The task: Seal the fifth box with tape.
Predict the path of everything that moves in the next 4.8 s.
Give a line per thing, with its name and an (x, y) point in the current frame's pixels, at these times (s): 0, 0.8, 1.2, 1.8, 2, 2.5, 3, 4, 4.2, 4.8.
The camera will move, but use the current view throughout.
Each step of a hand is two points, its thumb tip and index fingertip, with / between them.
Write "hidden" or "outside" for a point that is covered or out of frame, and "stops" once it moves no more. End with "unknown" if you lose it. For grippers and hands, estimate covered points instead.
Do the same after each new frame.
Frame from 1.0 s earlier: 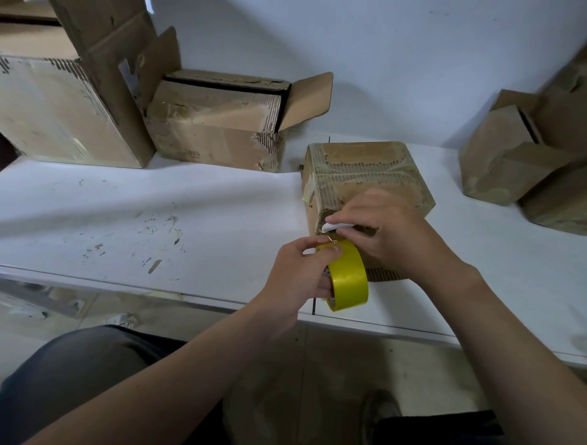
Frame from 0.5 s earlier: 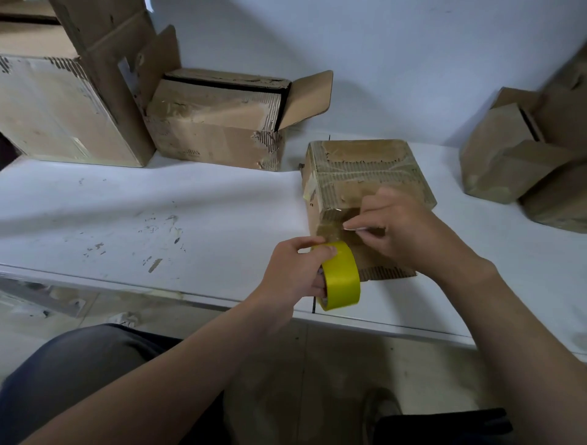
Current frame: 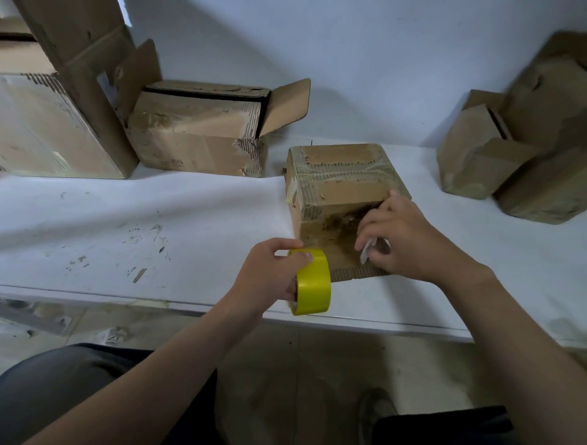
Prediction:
yellow tape roll: (309, 281) (262, 251) (264, 252) (266, 252) (271, 249) (310, 253) (322, 249) (318, 254) (320, 256) (277, 247)
small taped cardboard box: (343, 200) (343, 200) (343, 200) (332, 191) (332, 186) (337, 180) stops
small round white cutter: (367, 250) (376, 210) stops
left hand: (310, 250)/(305, 240) (265, 223)/(257, 209) (266, 226)/(258, 211) (268, 227)/(261, 211) (274, 224)/(266, 208) (311, 238)/(312, 218) (330, 241)/(306, 212) (302, 216)/(303, 220) (313, 221)/(311, 222) (271, 211)/(256, 191)
right hand: (367, 249)/(359, 253) (314, 218)/(311, 181) (303, 203)/(311, 174) (306, 205)/(305, 178) (326, 198)/(322, 176) (317, 221)/(313, 217) (329, 213)/(330, 219) (320, 221)/(325, 212) (317, 220)/(315, 213) (285, 205)/(290, 206)

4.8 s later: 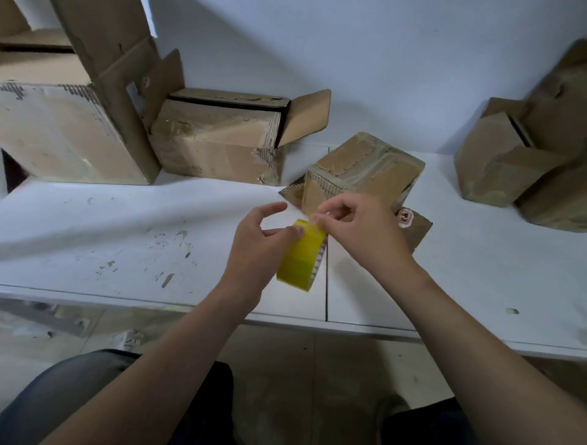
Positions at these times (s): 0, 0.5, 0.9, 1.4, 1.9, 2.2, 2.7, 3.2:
yellow tape roll: (303, 254) (218, 229) (209, 229) stops
small taped cardboard box: (361, 185) (361, 185) (361, 185) (366, 190) (379, 199) (387, 206) (418, 166) (418, 188)
small round white cutter: (405, 217) (405, 217) (406, 215) (408, 212) (450, 225) hidden hidden hidden
left hand: (301, 219)/(286, 199) (219, 244)/(223, 224) (294, 207)/(288, 193) (347, 182)/(340, 164) (366, 194)/(338, 163) (368, 191)/(350, 173) (369, 141)/(366, 152) (377, 223)/(394, 183)
right hand: (315, 214)/(319, 214) (272, 238)/(269, 238) (374, 218)/(372, 221) (400, 236)/(396, 241) (441, 226)/(444, 234) (437, 184)/(423, 182) (501, 133)/(467, 151) (441, 223)/(436, 210)

